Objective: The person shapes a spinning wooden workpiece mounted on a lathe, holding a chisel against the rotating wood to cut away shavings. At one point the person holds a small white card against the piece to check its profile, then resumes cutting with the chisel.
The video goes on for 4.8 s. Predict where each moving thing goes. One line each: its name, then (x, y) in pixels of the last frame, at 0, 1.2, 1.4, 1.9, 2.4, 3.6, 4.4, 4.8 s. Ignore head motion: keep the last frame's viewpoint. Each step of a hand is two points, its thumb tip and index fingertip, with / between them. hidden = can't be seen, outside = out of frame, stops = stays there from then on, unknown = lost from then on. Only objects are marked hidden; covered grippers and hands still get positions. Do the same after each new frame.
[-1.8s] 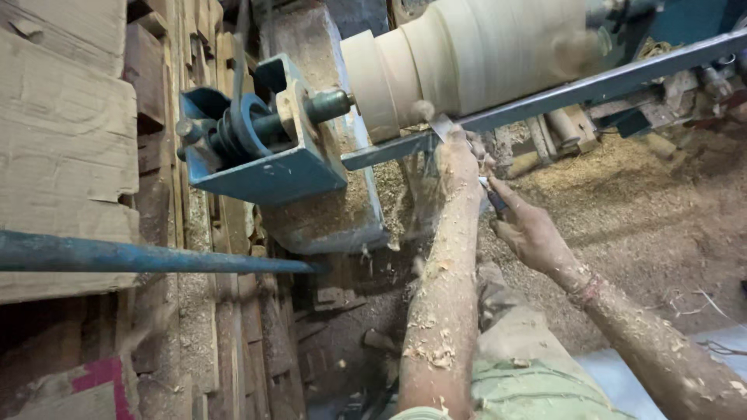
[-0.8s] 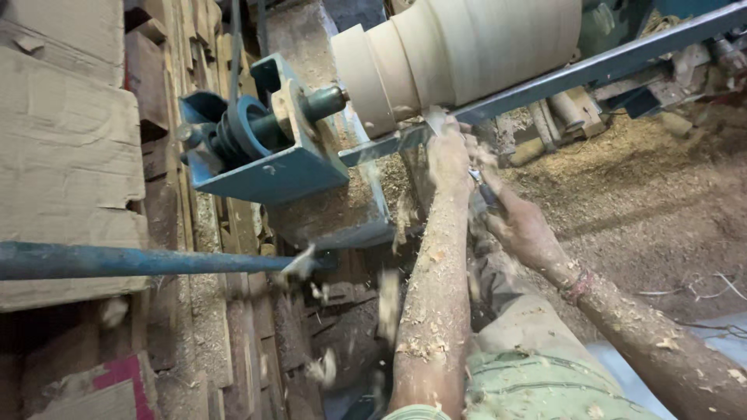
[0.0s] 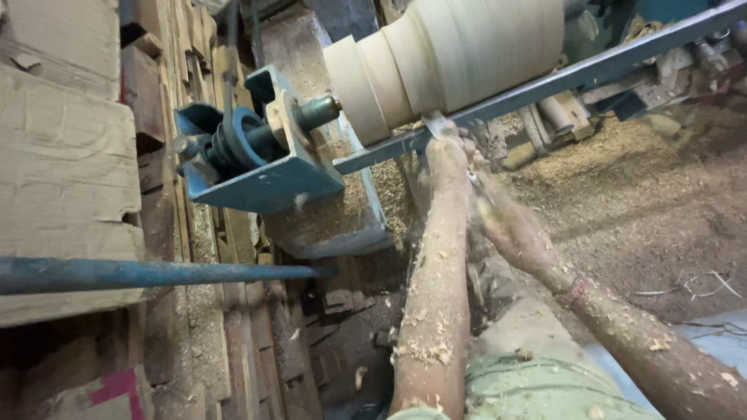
flat chisel with blue-wrapped handle: (472, 177) (558, 167) (534, 117) hidden hidden hidden hidden hidden
left hand: (450, 121)/(464, 132) (396, 299)/(400, 302) (410, 318)/(410, 325) (405, 308)/(406, 317) (407, 313)/(408, 322) (429, 148)/(440, 153) (427, 132)/(440, 141) (427, 131)/(440, 136)
right hand: (484, 222)/(482, 170) (567, 212)/(572, 201) (524, 131)/(534, 117) (525, 145)/(527, 143) (499, 142)/(498, 136) (454, 229)/(456, 190) (438, 223)/(447, 183) (444, 221)/(452, 181)

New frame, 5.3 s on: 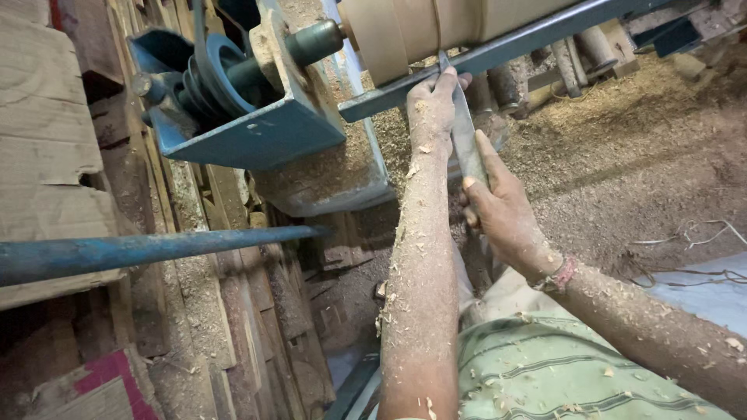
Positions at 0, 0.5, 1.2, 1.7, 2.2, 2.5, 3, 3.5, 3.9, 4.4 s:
wide pointed steel chisel: (466, 140) (463, 139) (470, 141) (476, 134) (478, 133) (479, 131) (498, 135) (484, 137) stops
left hand: (449, 73)/(463, 85) (448, 70)/(461, 82) (457, 72)/(469, 84) (454, 67)/(468, 81) (453, 65)/(466, 71) (453, 64)/(467, 72) (480, 76)/(496, 79) (478, 66)/(490, 76) (479, 64)/(492, 69) (479, 61)/(493, 69)
right hand: (466, 184)/(478, 136) (461, 182)/(473, 132) (469, 186)/(481, 138) (481, 178)/(488, 128) (486, 175)/(492, 124) (488, 175)/(492, 124) (504, 182)/(513, 135) (478, 179)/(496, 131) stops

